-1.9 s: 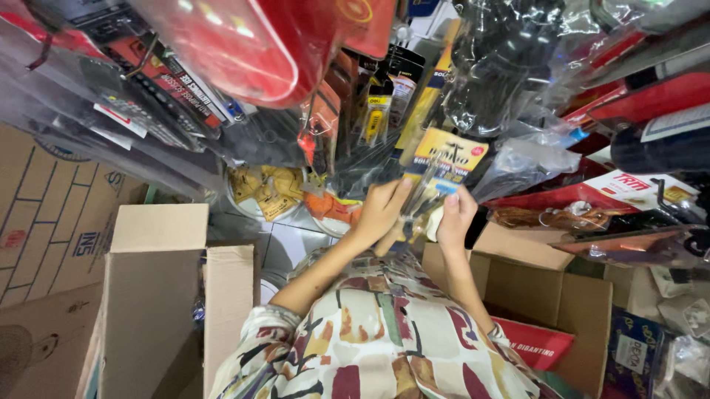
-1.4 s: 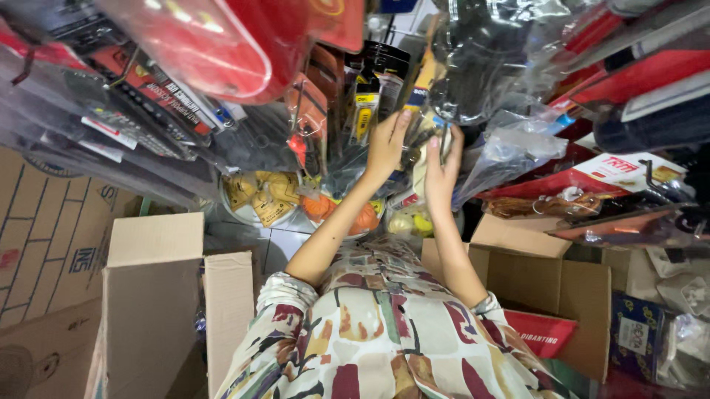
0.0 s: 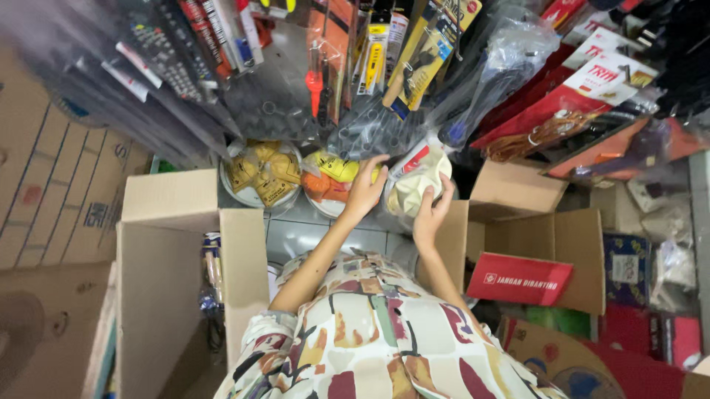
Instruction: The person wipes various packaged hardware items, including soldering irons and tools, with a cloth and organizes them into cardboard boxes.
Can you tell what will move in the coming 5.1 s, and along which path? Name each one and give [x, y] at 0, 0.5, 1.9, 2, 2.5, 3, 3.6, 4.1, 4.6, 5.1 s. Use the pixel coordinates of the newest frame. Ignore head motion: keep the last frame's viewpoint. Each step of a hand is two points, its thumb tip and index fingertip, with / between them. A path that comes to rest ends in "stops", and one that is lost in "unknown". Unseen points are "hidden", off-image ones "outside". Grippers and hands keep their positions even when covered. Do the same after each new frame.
yellow Rambo soldering iron pack: hidden hidden hidden hidden [252, 288] [254, 284] [257, 291] [228, 285] [169, 357] [211, 384]
cream wiping cloth: [419, 186] [380, 262] [246, 359] [245, 360] [264, 365] [245, 364] [257, 377] [237, 364] [334, 311] [238, 339]
left hand: [386, 169]/[386, 156] [357, 270]/[359, 259] [231, 326]/[233, 318] [240, 330]/[239, 322] [263, 312]/[261, 315] [251, 291]/[255, 287] [243, 307]/[251, 306] [224, 302]/[222, 303] [151, 357]/[160, 328] [191, 372]/[215, 332]
right hand: [430, 188]/[439, 174] [391, 262]/[392, 249] [258, 347]/[250, 350] [257, 349]/[249, 350] [275, 354]/[272, 360] [252, 355]/[258, 358] [267, 366]/[268, 371] [251, 355]/[247, 356] [356, 286]/[345, 286] outside/[237, 376]

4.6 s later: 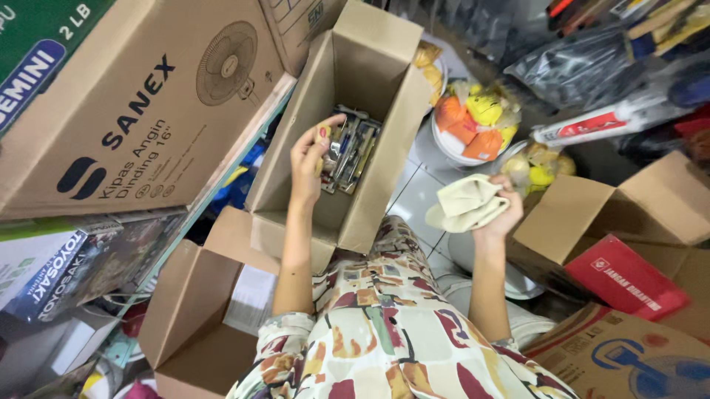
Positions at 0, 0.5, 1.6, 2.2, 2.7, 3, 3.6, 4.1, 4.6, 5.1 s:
yellow Rambo soldering iron pack: [332, 155] [394, 182] [524, 204] [525, 144] [488, 103] [510, 136] [462, 173] [489, 166] [515, 185] [509, 156]
cream wiping cloth: [468, 204] [439, 156] [542, 209] [555, 193] [572, 218] [555, 188] [529, 186] [544, 187] [536, 200] [568, 188]
left hand: [326, 144]/[337, 125] [398, 157]/[422, 139] [540, 196]/[545, 192] [501, 135]/[519, 133] [431, 81]/[496, 37] [480, 157]/[502, 145] [462, 211]/[457, 188] [479, 190]/[509, 147] [529, 236]/[533, 173] [447, 138]/[515, 96]
right hand: [507, 193]/[495, 187] [406, 218]/[424, 187] [578, 202]/[572, 202] [549, 209]/[566, 187] [577, 214]/[588, 203] [528, 226]/[565, 183] [526, 212]/[543, 211] [506, 225]/[541, 194] [521, 241]/[529, 214] [565, 227]/[565, 201]

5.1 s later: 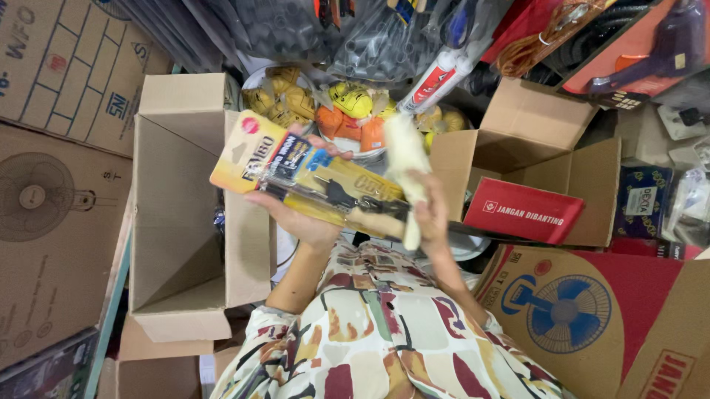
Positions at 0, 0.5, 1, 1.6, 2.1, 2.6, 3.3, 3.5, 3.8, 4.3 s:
yellow Rambo soldering iron pack: [316, 181] [348, 169] [344, 143] [392, 189] [421, 182] [444, 147] [390, 54] [382, 35] [395, 43] [341, 15]
cream wiping cloth: [407, 166] [427, 214] [418, 210] [425, 132] [532, 107] [487, 112] [432, 58] [424, 116] [481, 49] [395, 98]
left hand: [237, 202]/[286, 132] [291, 164]/[309, 136] [353, 157]/[337, 125] [391, 184]/[403, 167] [420, 200]/[424, 160] [425, 171]/[432, 134] [389, 77]/[387, 50] [368, 52]/[369, 29] [372, 39]/[378, 22] [323, 35]/[319, 14]
right hand: [419, 202]/[415, 177] [429, 179]/[420, 187] [434, 216]/[431, 213] [403, 180]/[421, 141] [529, 145]/[553, 110] [554, 92]/[518, 100] [429, 89]/[433, 66] [438, 109]/[429, 93] [494, 63]/[500, 44] [406, 121]/[396, 100]

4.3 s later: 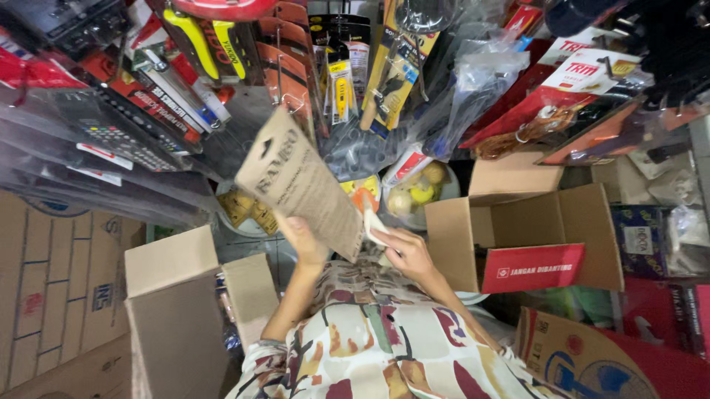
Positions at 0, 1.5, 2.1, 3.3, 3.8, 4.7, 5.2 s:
yellow Rambo soldering iron pack: [305, 186] [414, 186] [412, 141] [403, 63] [394, 75] [387, 98] [392, 78]
cream wiping cloth: [375, 227] [425, 222] [383, 119] hidden hidden hidden [406, 118]
left hand: [291, 217]/[282, 185] [414, 220]/[390, 170] [401, 187]/[382, 152] [398, 109]/[367, 87] [395, 109]/[361, 78] [383, 127]/[355, 111] [389, 126]/[362, 106]
right hand: [391, 247]/[376, 230] [421, 229]/[423, 192] [446, 116]/[427, 109] [435, 40]/[415, 44] [429, 63]/[424, 65] [388, 138]/[423, 102] [398, 136]/[413, 112]

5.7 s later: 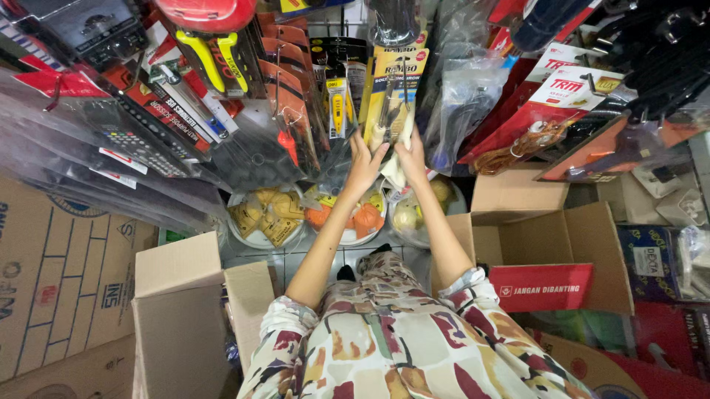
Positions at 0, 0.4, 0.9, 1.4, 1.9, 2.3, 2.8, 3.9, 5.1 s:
yellow Rambo soldering iron pack: [392, 98] [390, 98] [411, 125] stops
cream wiping cloth: [399, 155] [397, 154] [401, 274] [406, 357] [382, 382] outside outside outside [301, 390]
white and red desoldering pump pack: hidden hidden hidden hidden hidden [267, 368] [267, 368] [287, 335] [268, 349]
left hand: [387, 144]/[361, 125] [387, 142]/[358, 124] [357, 256]/[342, 240] [384, 347]/[380, 328] [361, 390]/[356, 371] outside outside [288, 365]/[295, 370] [271, 366]/[276, 363]
right hand: [397, 144]/[405, 116] [393, 147]/[396, 126] [396, 257]/[400, 243] [400, 342]/[400, 332] [377, 374]/[375, 365] [328, 398]/[325, 387] outside/[304, 392] [306, 398]/[303, 390] [299, 377]/[295, 369]

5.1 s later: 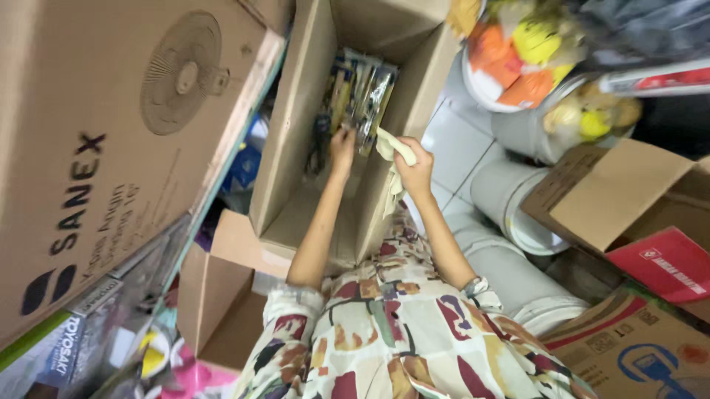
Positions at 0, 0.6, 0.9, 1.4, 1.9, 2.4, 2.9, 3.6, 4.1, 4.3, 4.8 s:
cream wiping cloth: [392, 164] [477, 182] [372, 268] [405, 226] [489, 213] [602, 180] [669, 161] [645, 67] [600, 104] outside [634, 85]
white and red desoldering pump pack: [366, 105] [366, 203] [400, 222] [459, 256] [522, 291] [622, 178] [636, 188] [686, 104] outside [700, 61] [582, 66]
left hand: [354, 126]/[357, 127] [340, 217]/[347, 206] [376, 291]/[379, 279] [411, 309]/[400, 301] [500, 266]/[490, 260] [557, 174]/[560, 170] [626, 185]/[612, 185] [672, 92]/[647, 99] outside outside outside
right hand: [396, 151]/[397, 141] [523, 199]/[511, 168] [379, 303]/[377, 260] [417, 226]/[406, 235] [504, 187]/[488, 191] [650, 185]/[632, 164] [637, 196]/[668, 167] [658, 95]/[657, 72] [654, 83]/[635, 72] outside [637, 101]/[638, 63]

